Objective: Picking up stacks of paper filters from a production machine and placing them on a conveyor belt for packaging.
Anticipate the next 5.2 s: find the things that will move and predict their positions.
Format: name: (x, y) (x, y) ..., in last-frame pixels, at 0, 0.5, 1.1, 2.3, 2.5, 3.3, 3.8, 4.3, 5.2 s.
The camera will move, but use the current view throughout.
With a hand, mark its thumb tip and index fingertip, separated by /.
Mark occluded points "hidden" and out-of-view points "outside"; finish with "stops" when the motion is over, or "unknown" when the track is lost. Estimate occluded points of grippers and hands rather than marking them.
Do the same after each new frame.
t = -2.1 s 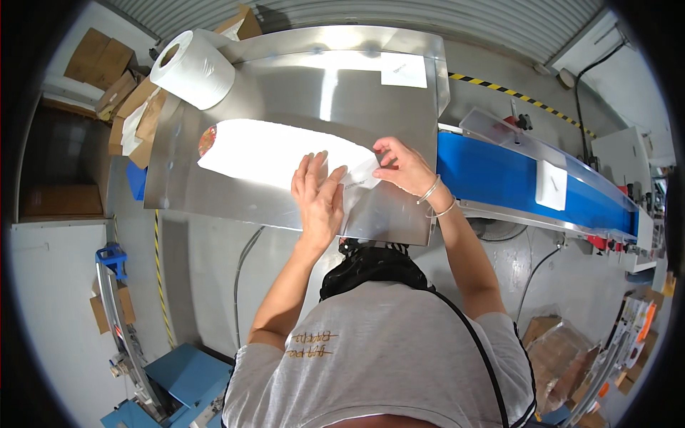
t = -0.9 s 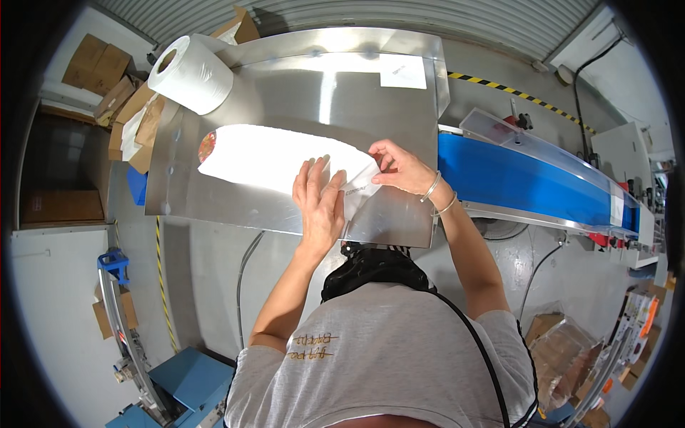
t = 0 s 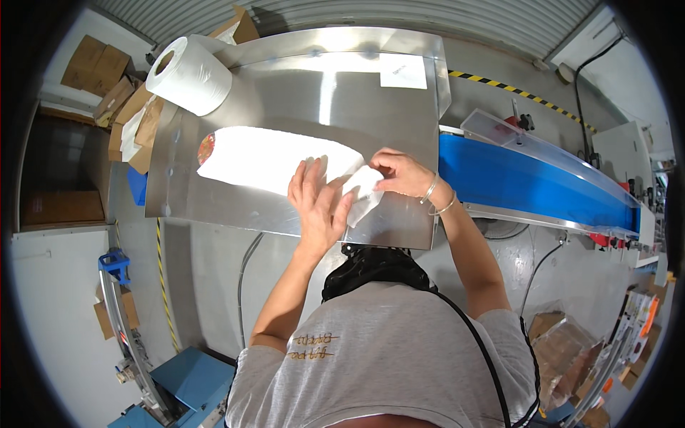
fanned row of white paper filters: (274, 160) (273, 161) (267, 163) (268, 157) (261, 161) (262, 155) (255, 159) (253, 158) (245, 156)
small white paper filter stack: (364, 193) (482, 165) (619, 212) (619, 212) (619, 212) hidden hidden hidden hidden
small white paper filter stack: hidden (358, 179) (353, 183) (547, 184) (547, 184) (547, 184) (547, 184) hidden hidden
small white paper filter stack: hidden hidden hidden (338, 174) (342, 183) (587, 199) stops
small white paper filter stack: hidden hidden hidden hidden hidden (309, 156) (471, 165) (569, 193) (569, 193)
small white paper filter stack: hidden hidden hidden hidden hidden hidden (326, 169) (370, 172) (570, 190)
left hand: (342, 196)/(344, 181) (332, 185)/(333, 169) (335, 191)/(339, 173) (332, 184)/(337, 172) (327, 181)/(325, 165) (320, 179)/(320, 163) (306, 179)/(310, 162) (300, 174)/(294, 155) (287, 169)/(283, 150)
right hand: (377, 187)/(367, 166) (493, 162)/(508, 155) (360, 167)/(365, 144) (358, 181)/(352, 157) (379, 174)/(377, 157) (351, 178)/(346, 153) (469, 156)/(484, 141) (389, 163)/(394, 156) (363, 162)/(365, 152)

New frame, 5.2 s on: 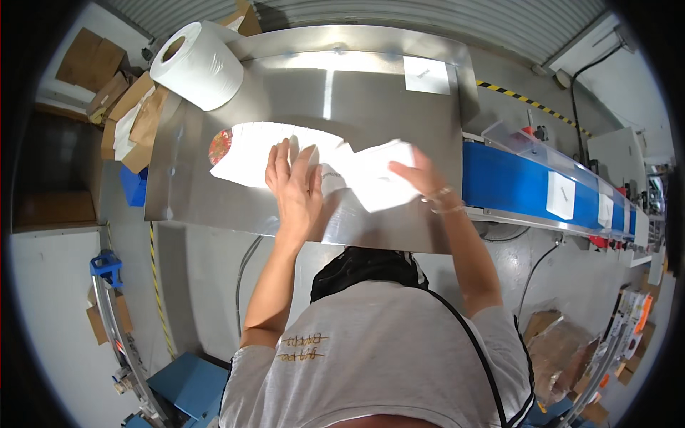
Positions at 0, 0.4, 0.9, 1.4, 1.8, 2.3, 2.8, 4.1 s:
small white paper filter stack: (380, 174) (493, 172) (548, 186) (548, 186) (548, 186) (548, 186) (548, 186) hidden
small white paper filter stack: hidden (338, 167) (359, 170) (479, 164) (515, 177) (562, 189) stops
small white paper filter stack: hidden hidden hidden hidden hidden (342, 169) (516, 179) (516, 179)
left hand: (316, 170)/(313, 150) (315, 173)/(320, 156) (313, 168)/(304, 145) (300, 171)/(305, 152) (302, 171)/(307, 155) (309, 168)/(299, 144) (295, 170)/(302, 153) (298, 166)/(295, 145)
right hand: (390, 166)/(391, 155) (489, 162)/(507, 151) (376, 165)/(379, 148) (487, 161)/(489, 154) (502, 156)/(524, 151) (359, 168)/(362, 152) (465, 159)/(478, 143) (323, 166)/(317, 141)

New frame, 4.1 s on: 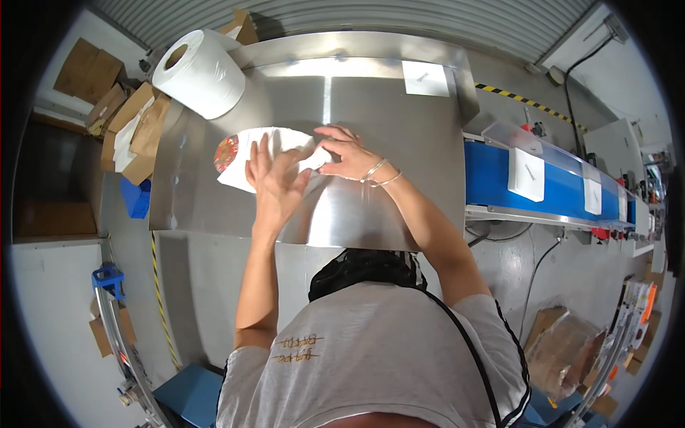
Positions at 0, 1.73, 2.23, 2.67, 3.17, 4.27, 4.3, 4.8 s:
fanned row of white paper filters: (268, 156) (249, 161) (251, 151) (257, 155) (249, 156) (250, 153) (250, 154) (441, 206)
small white paper filter stack: (315, 159) (590, 189) (590, 189) (590, 189) (590, 189) hidden hidden hidden
small white paper filter stack: hidden (471, 160) (536, 173) stops
small white paper filter stack: hidden hidden (280, 155) (466, 160) (584, 192) stops
small white paper filter stack: hidden hidden hidden hidden (289, 153) (302, 169) (310, 170) (499, 172)
left hand: (300, 174)/(295, 154) (266, 168)/(269, 152) (279, 166)/(264, 143) (260, 170)/(259, 153) (259, 171)/(265, 158) (256, 168)/(236, 148) (251, 170)/(234, 151) (389, 215)/(381, 199)
right hand: (324, 173)/(316, 149) (491, 158)/(510, 145) (302, 166)/(297, 141) (481, 161)/(485, 151) (315, 158)/(307, 131) (308, 163)/(310, 149) (315, 161)/(319, 149) (507, 161)/(512, 167)

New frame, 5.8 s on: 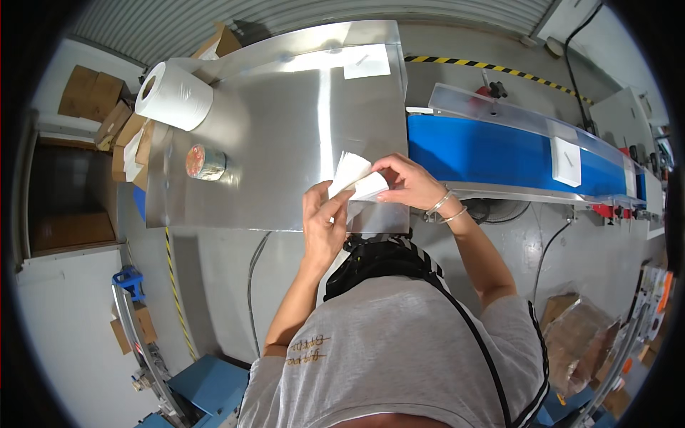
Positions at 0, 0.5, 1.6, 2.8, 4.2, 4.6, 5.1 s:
fanned row of white paper filters: (348, 174) (357, 177) (540, 150) (611, 200) hidden hidden hidden
small white paper filter stack: (369, 186) (480, 149) (598, 170) (598, 170) hidden hidden hidden
left hand: (344, 206)/(349, 189) (340, 197)/(340, 176) (395, 183)/(396, 160) (429, 178)/(426, 178) (436, 418)/(442, 423) (478, 387)/(493, 379) (480, 379)/(492, 371)
right hand: (380, 196)/(375, 168) (489, 142)/(495, 143) (551, 140)/(566, 142) (361, 294)/(362, 292) outside outside outside

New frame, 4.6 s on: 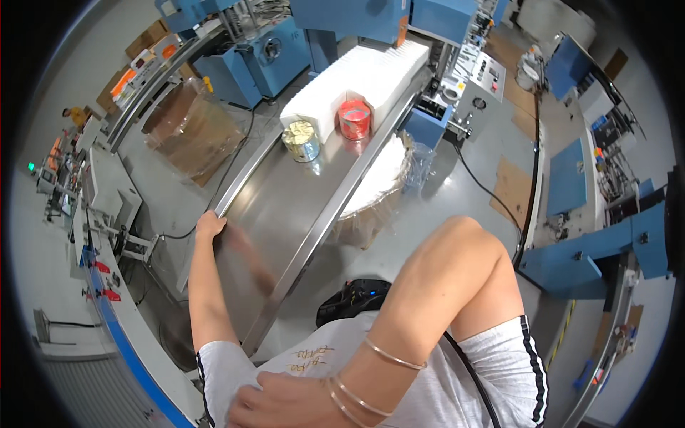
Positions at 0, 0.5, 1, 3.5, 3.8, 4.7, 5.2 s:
gold-topped can: (301, 141) (301, 141) (301, 141) (301, 141) (302, 140) (326, 159) (326, 159)
red can: (354, 119) (354, 119) (354, 119) (354, 119) (354, 119) (354, 119) (350, 133)
left hand: (224, 220)/(213, 216) (217, 235)/(208, 231) (215, 229)/(207, 228) (421, 138)/(411, 137) (295, 125)/(291, 133) (304, 118)/(290, 135) (304, 115)/(279, 141)
right hand: outside/(244, 425) (225, 398)/(210, 387) outside (343, 210)/(339, 209) (356, 167)/(354, 166) (365, 84)/(360, 82) (352, 143)/(343, 122)

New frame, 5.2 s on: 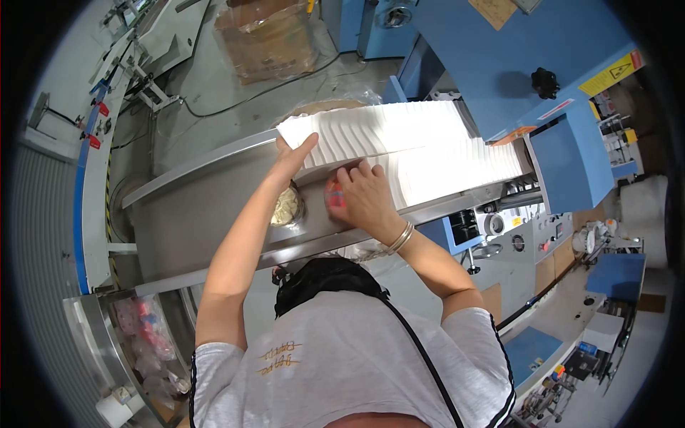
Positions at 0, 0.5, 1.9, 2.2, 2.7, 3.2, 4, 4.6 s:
long row of white paper filters: (369, 131) (367, 133) (369, 134) (365, 134) (323, 138) (180, 219) (205, 230) (237, 223)
gold-topped can: (284, 207) (284, 207) (284, 207) (284, 207) (284, 207) (284, 207) (284, 207) (318, 154)
left hand: (317, 134)/(285, 132) (316, 142)/(292, 135) (318, 150)/(293, 143) (313, 145)/(291, 139) (276, 147)/(262, 146) (152, 216)/(162, 213) (175, 238)/(174, 221) (185, 241)/(181, 230)
right hand: (334, 207)/(345, 178) (415, 126)/(417, 118) (444, 111)/(447, 114) (426, 113)/(443, 125) (373, 114)/(397, 119) (210, 199)/(236, 188) (254, 216)/(292, 217) (307, 161)/(320, 134)

